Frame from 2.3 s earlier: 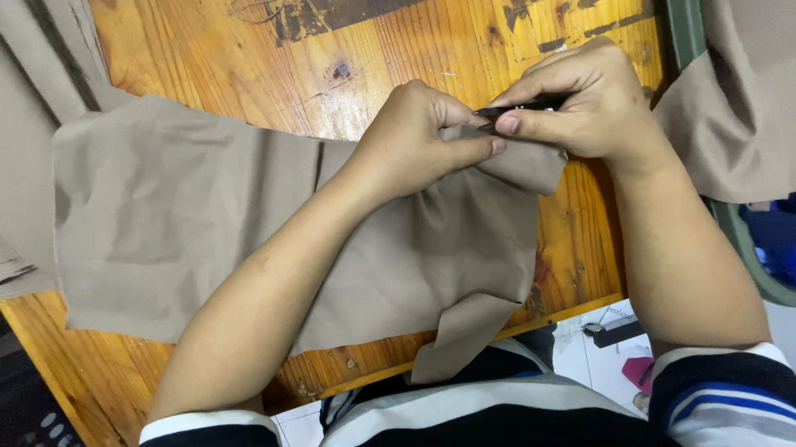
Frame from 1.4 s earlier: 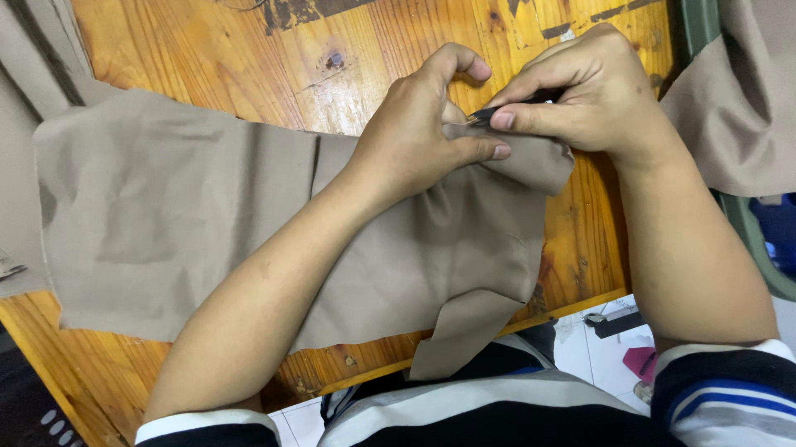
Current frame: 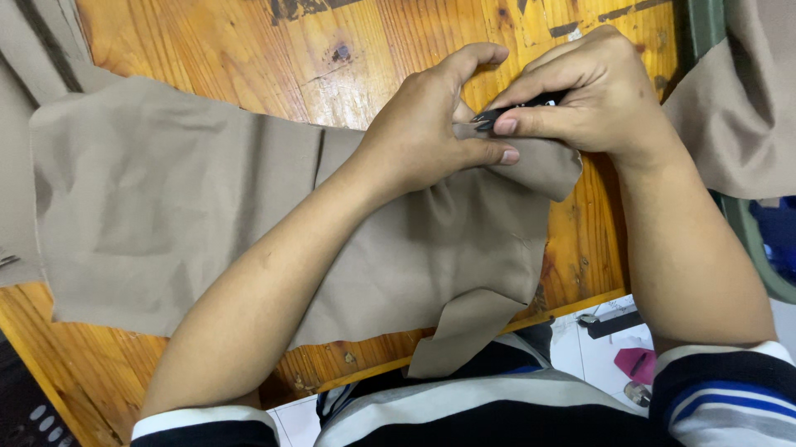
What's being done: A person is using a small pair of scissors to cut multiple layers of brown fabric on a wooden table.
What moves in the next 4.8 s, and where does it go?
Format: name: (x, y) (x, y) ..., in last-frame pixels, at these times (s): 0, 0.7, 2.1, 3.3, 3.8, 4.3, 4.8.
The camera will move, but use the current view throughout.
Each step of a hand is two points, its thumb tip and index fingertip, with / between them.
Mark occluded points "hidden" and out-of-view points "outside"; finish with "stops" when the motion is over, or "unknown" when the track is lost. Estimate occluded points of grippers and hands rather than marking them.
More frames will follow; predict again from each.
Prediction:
small black thread snips: (522, 106) (521, 106) (545, 107) (540, 108) stops
left hand: (514, 159)/(503, 52) (514, 160)/(503, 54) (502, 148)/(486, 131) (503, 151)/(500, 114) (504, 154)/(508, 71) (506, 154)/(497, 20) (508, 156)/(498, 22)
right hand: (490, 128)/(489, 102) (489, 127)/(488, 103) (515, 132)/(514, 101) (508, 131)/(511, 108) (509, 131)/(505, 102) (501, 134)/(503, 108) (497, 129)/(503, 115)

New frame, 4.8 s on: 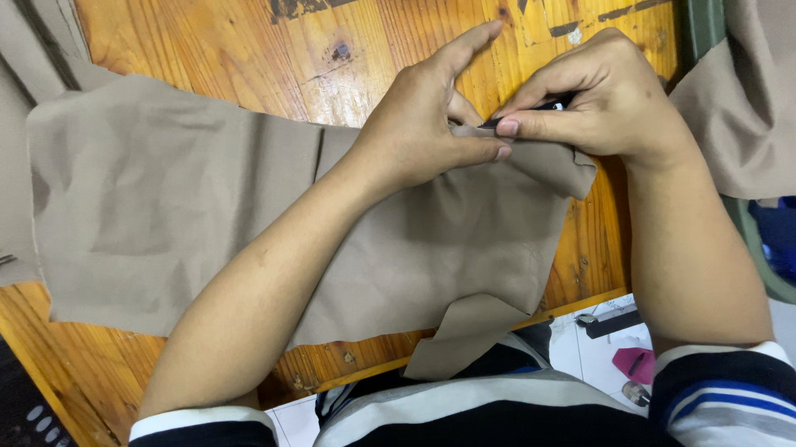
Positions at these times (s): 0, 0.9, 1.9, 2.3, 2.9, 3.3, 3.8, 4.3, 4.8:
small black thread snips: (535, 108) (531, 111) (527, 113) (529, 108) (550, 111) (559, 101) (540, 111) stops
left hand: (508, 157)/(497, 23) (509, 157)/(501, 27) (504, 155)/(492, 22) (507, 157)/(495, 21) (487, 150)/(495, 70) (492, 146)/(488, 140) (498, 144)/(490, 142) stops
right hand: (496, 130)/(503, 116) (494, 134)/(498, 119) (493, 136)/(494, 121) (492, 132)/(496, 120) (502, 144)/(512, 130) (524, 130)/(513, 99) (506, 145)/(499, 116) (506, 148)/(502, 118) (518, 145)/(507, 111)

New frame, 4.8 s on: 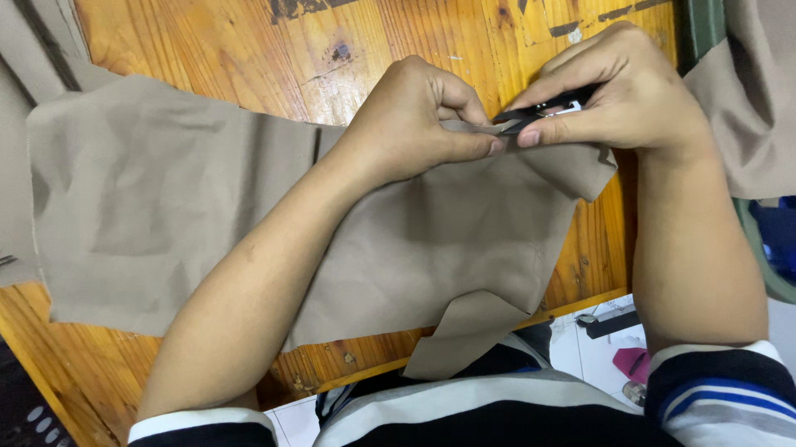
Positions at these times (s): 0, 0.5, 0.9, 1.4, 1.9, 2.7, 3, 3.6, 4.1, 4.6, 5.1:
small black thread snips: (545, 109) (544, 111) (542, 110) (540, 112) (539, 106) (533, 109) (532, 109) (529, 111) (525, 112) (554, 94) (574, 92)
left hand: (500, 146)/(492, 143) (498, 149)/(493, 146) (499, 147)/(491, 145) (497, 147)/(490, 145) (500, 144)/(487, 145) (503, 165)/(492, 109) (506, 164)/(493, 112) (508, 163)/(495, 108) (508, 160)/(493, 97) (523, 128)/(493, 72) (463, 156)/(464, 125)
right hand: (519, 145)/(508, 111) (514, 142)/(509, 119) (511, 141)/(507, 117) (506, 146)/(502, 116) (505, 137)/(504, 114) (502, 139)/(501, 104) (502, 139)/(501, 110) (498, 140)/(500, 111) (494, 140)/(495, 112) (505, 135)/(504, 107) (525, 124)/(531, 118)

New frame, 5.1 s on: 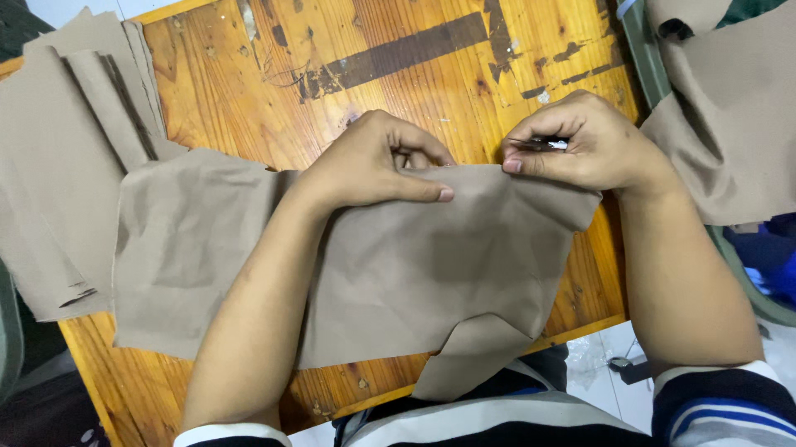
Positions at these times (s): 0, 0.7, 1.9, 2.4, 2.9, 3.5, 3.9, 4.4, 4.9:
small black thread snips: (540, 144) (518, 139) (497, 152) (503, 165) (493, 162) stops
brown layered fabric piece: (371, 273) (366, 272) (360, 271) (357, 269) stops
left hand: (450, 199)/(451, 174) (434, 185)/(456, 174) (448, 181)/(448, 174) stops
right hand: (503, 171)/(508, 166) (509, 146)/(481, 119) (472, 171)/(466, 145) (488, 191)/(473, 168) (475, 181)/(466, 163) (474, 182)/(467, 162) (474, 181)/(467, 163) (475, 178)/(469, 159) (470, 183)/(463, 162)

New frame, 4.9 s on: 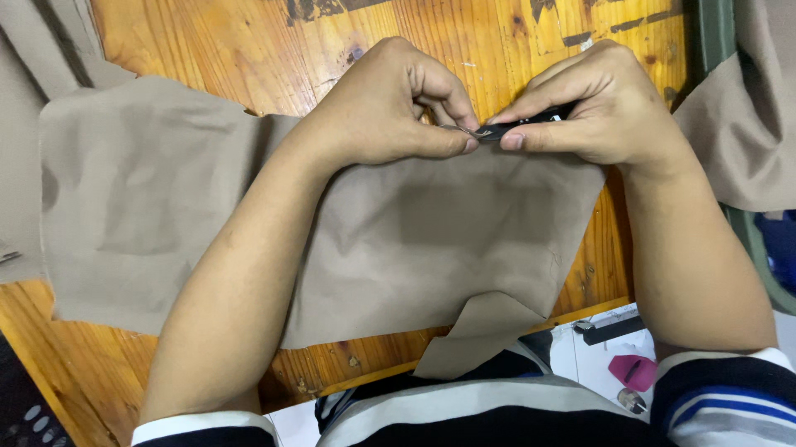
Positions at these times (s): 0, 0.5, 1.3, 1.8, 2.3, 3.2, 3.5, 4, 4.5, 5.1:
small black thread snips: (525, 122) (526, 118) (522, 121) (521, 121) (524, 113) (520, 115) (521, 113) (513, 114) (529, 106) (521, 115)
left hand: (472, 145)/(476, 136) (475, 145)/(475, 136) (469, 148)/(473, 139) (464, 147)/(471, 141) (472, 147)/(473, 140) (472, 144)/(471, 137) (473, 145)/(471, 139) (471, 144)/(466, 137) (465, 151)/(456, 142) (466, 148)/(466, 145)
right hand: (498, 145)/(492, 119) (501, 135)/(498, 113) (495, 147)/(493, 126) (494, 145)/(490, 128) (498, 135)/(495, 115) (490, 137)/(488, 110) (491, 134)/(491, 111) (482, 135)/(481, 105) (505, 125)/(506, 97) (498, 141)/(491, 109)

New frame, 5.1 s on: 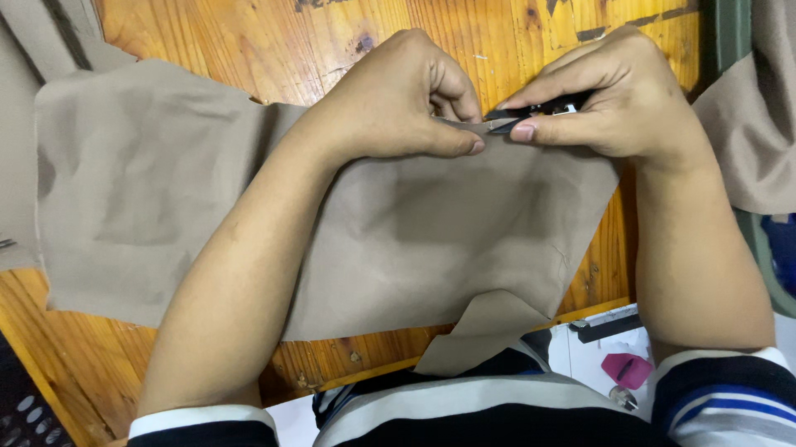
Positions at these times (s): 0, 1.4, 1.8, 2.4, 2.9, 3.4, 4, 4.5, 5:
small black thread snips: (535, 110) (522, 111) (525, 107) (509, 111) (524, 109) (529, 115) (533, 110) (546, 94) (655, 15)
left hand: (479, 144)/(478, 141) (474, 145)/(473, 142) (473, 142)/(463, 139) (474, 137)/(459, 143) (471, 147)/(472, 128) (465, 143)/(472, 140) (443, 138)/(466, 139) (444, 137)/(474, 137) (450, 137)/(462, 140)
right hand: (510, 137)/(504, 104) (491, 134)/(497, 104) (491, 125)/(500, 101) (475, 127)/(493, 102) (490, 147)/(495, 100) (486, 137)/(507, 100) (494, 142)/(514, 101) (505, 113)/(522, 90) outside/(565, 19)

